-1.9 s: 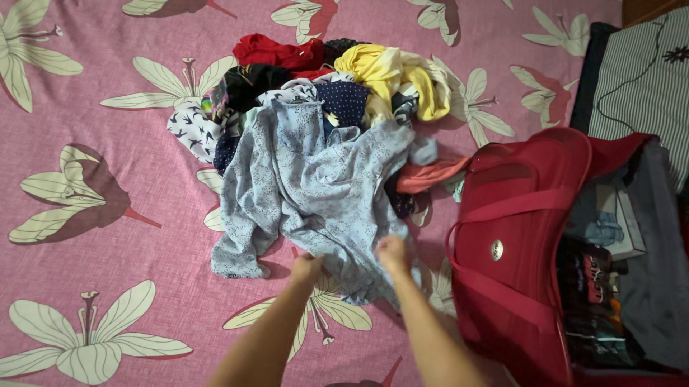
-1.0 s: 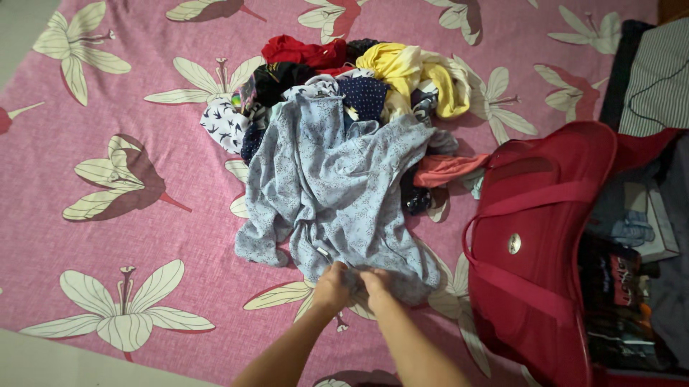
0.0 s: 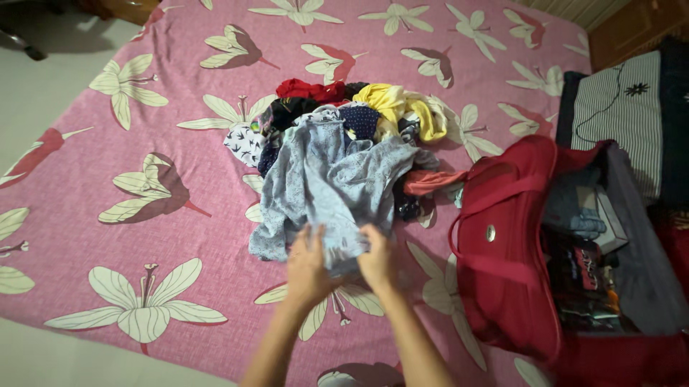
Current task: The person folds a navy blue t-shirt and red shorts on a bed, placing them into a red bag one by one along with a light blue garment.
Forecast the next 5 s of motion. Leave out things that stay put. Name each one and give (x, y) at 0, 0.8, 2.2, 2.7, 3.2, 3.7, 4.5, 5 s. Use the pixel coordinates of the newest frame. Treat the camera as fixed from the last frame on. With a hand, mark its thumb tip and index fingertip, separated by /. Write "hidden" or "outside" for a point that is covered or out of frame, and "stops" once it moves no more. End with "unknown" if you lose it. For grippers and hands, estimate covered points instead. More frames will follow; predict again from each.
light blue patterned garment: (328, 196) (331, 207) (323, 232) (355, 264) (352, 265) (351, 251) (341, 255) (339, 280)
left hand: (346, 264)/(315, 225) (322, 253)/(325, 231) (357, 268)/(352, 236) (346, 250)/(351, 238) (351, 244)/(359, 246) (349, 227)/(365, 234) (325, 217)/(337, 217) (360, 244)/(353, 228)
right hand: (359, 241)/(363, 229) (367, 264)/(363, 236) (395, 243)/(392, 225) (394, 248)/(390, 229) (388, 235)/(387, 219) (375, 237)/(378, 226) (363, 246)/(360, 236) (380, 235)/(374, 229)

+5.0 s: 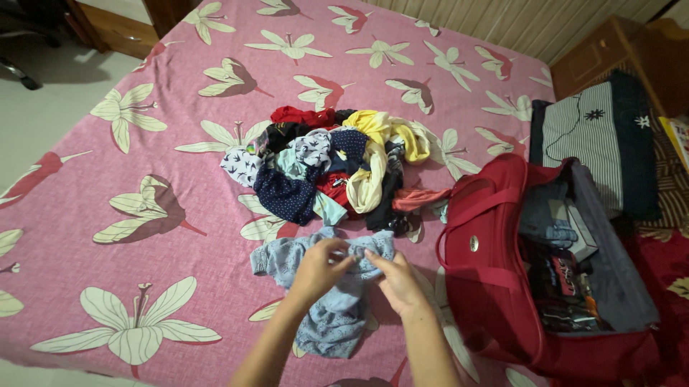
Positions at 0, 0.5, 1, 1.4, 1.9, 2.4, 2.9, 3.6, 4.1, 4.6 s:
light blue patterned garment: (334, 297) (336, 290) (336, 284) (331, 296) (326, 299) (331, 288) (336, 306) (312, 289) (318, 288) (333, 294)
left hand: (353, 260)/(345, 246) (334, 237)/(335, 236) (336, 249)/(335, 243) (341, 237)/(350, 248) (336, 243)/(347, 246) (302, 243)/(300, 240) (351, 262)/(350, 255) (376, 269)/(370, 268) (387, 275)/(386, 274) (345, 290)/(350, 275)
right hand: (371, 251)/(365, 246) (363, 262)/(366, 245) (422, 247)/(431, 239) (351, 264)/(352, 253) (346, 278)/(346, 265) (393, 245)/(385, 243) (386, 247)/(379, 258) (375, 264)/(360, 265) (364, 275)/(352, 274) (369, 264)/(366, 261)

